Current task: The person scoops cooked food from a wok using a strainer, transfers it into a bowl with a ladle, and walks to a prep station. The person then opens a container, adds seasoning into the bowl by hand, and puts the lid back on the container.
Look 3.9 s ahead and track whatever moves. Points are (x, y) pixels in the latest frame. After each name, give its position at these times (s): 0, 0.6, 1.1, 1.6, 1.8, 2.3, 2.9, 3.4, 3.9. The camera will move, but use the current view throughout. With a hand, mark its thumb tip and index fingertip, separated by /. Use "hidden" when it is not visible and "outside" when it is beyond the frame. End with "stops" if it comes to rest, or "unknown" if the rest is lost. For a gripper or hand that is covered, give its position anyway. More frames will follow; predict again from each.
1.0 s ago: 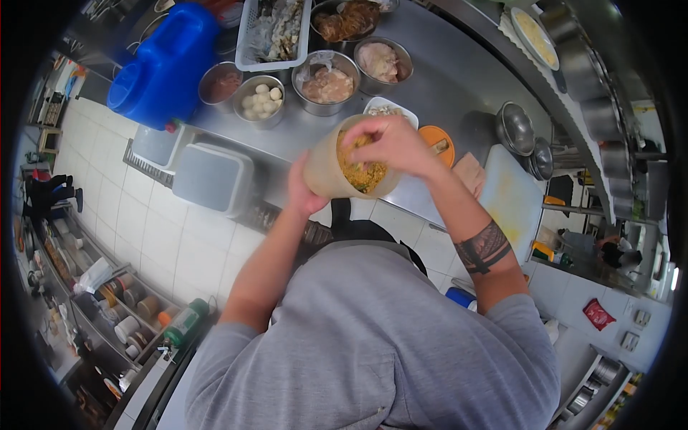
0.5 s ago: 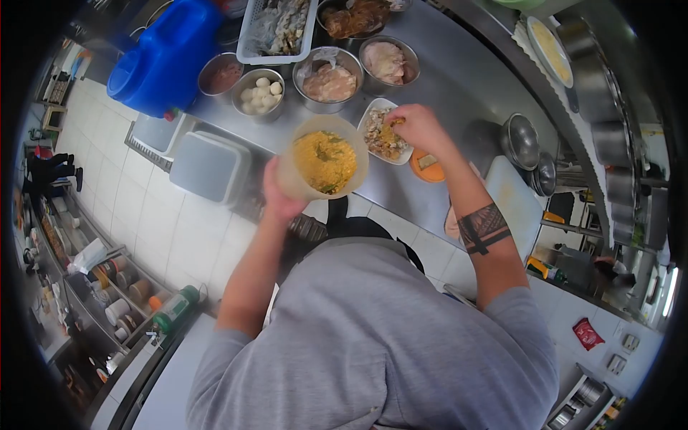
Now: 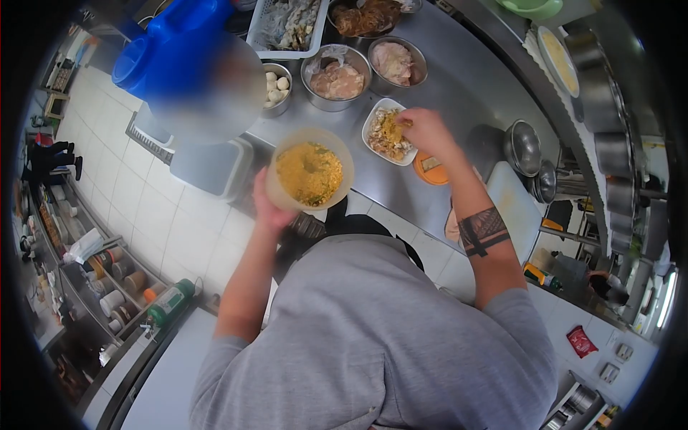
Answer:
translucent round plastic container of yellow seasoning: (310, 171) (308, 175) (315, 183) (333, 162) (331, 162) (323, 175) (331, 165) (318, 173) (294, 193)
left hand: (264, 167)/(293, 155) (263, 169)/(293, 157) (274, 164)/(306, 157) (284, 153)/(315, 144) (284, 153)/(316, 144) (278, 161)/(310, 151) (284, 155)/(315, 146) (272, 164)/(304, 151) (254, 179)/(278, 165)
right hand: (410, 127)/(399, 119) (408, 126)/(402, 116) (319, 190)/(307, 176) (384, 139)/(382, 132) (410, 125)/(408, 123) (388, 132)/(381, 125) (392, 143)/(388, 133) (424, 125)/(425, 119) (426, 179)/(442, 154)

